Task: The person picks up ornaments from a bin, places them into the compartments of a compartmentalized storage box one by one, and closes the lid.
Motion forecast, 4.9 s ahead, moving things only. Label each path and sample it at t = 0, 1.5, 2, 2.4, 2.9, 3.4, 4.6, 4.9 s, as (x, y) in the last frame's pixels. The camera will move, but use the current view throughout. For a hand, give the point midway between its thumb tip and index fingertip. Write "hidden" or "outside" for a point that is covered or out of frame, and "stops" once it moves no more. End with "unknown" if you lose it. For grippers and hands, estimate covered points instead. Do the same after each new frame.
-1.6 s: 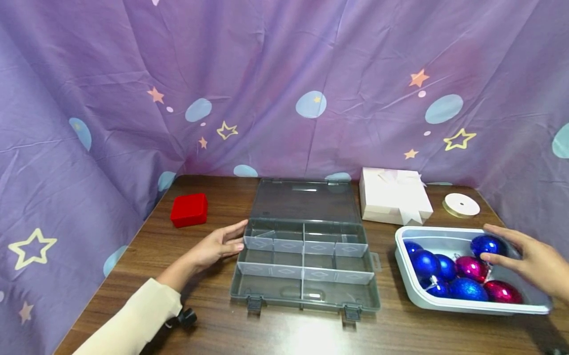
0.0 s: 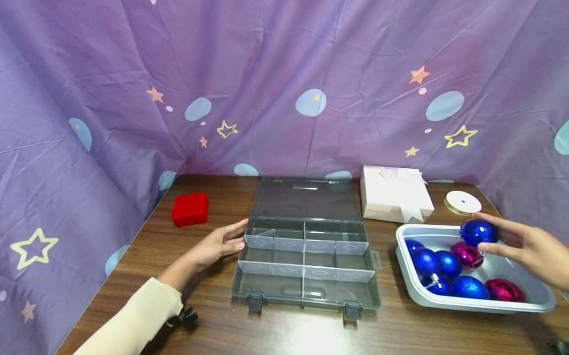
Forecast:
shiny blue ball ornament: (478, 233) (353, 210) (312, 210) (289, 214) (266, 221) (261, 221) (269, 228) (270, 230)
right hand: (477, 226) (358, 207) (317, 209) (294, 212) (271, 220) (267, 219) (270, 222) (273, 220)

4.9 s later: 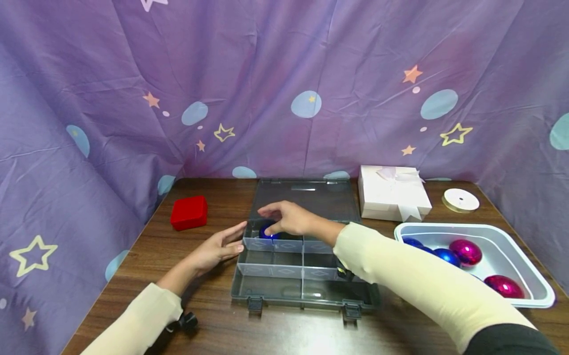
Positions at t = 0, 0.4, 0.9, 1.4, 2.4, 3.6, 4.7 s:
right hand: (271, 221) (280, 219) (294, 217) (315, 216) (376, 222) (419, 248) (423, 245)

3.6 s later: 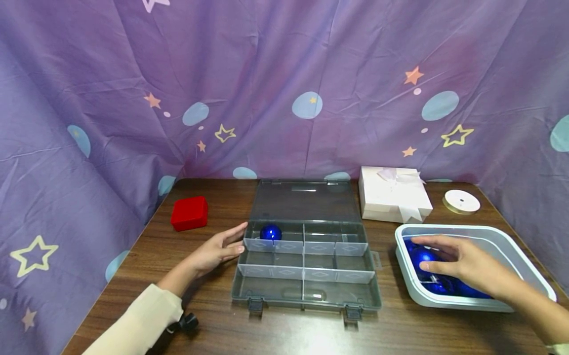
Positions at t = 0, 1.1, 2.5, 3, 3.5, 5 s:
satin blue ball ornament: (427, 260) (425, 253) (383, 228) (355, 221) (330, 220) (288, 233)
right hand: (420, 249) (424, 246) (384, 219) (358, 216) (334, 215) (295, 225)

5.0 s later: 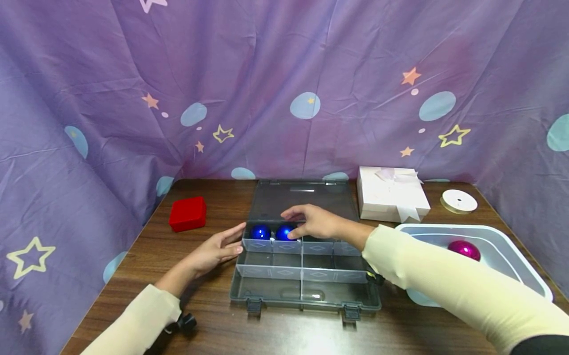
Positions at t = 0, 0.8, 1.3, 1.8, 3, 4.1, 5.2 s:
right hand: (293, 225) (296, 224) (303, 222) (318, 223) (377, 228) (416, 238) (413, 244)

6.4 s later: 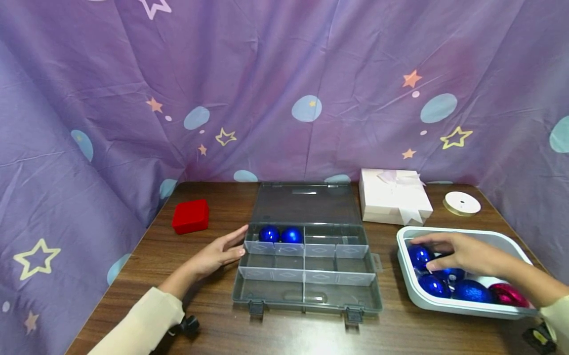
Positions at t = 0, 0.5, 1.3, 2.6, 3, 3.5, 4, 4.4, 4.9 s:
shiny blue ball ornament: (421, 256) (423, 251) (424, 239) (371, 219) (352, 217) (333, 212) (323, 215) (322, 226) (320, 228)
right hand: (422, 252) (427, 245) (428, 233) (376, 216) (357, 214) (340, 209) (329, 212) (328, 224) (328, 225)

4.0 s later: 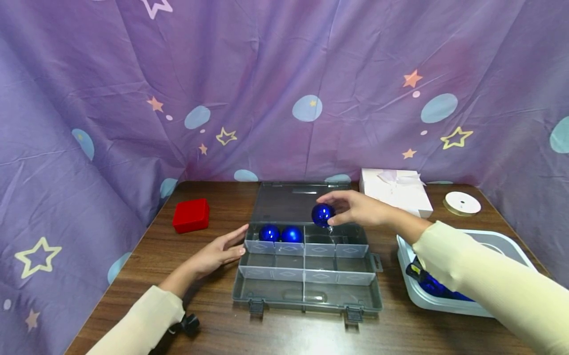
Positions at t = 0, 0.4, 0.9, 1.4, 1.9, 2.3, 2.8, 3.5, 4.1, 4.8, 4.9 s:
shiny blue ball ornament: (324, 215) (322, 226) (320, 228) (319, 237) stops
right hand: (330, 212) (328, 223) (328, 225) (326, 225) (330, 222) (339, 220) (360, 220) (393, 227) (421, 239) (431, 250) (431, 251)

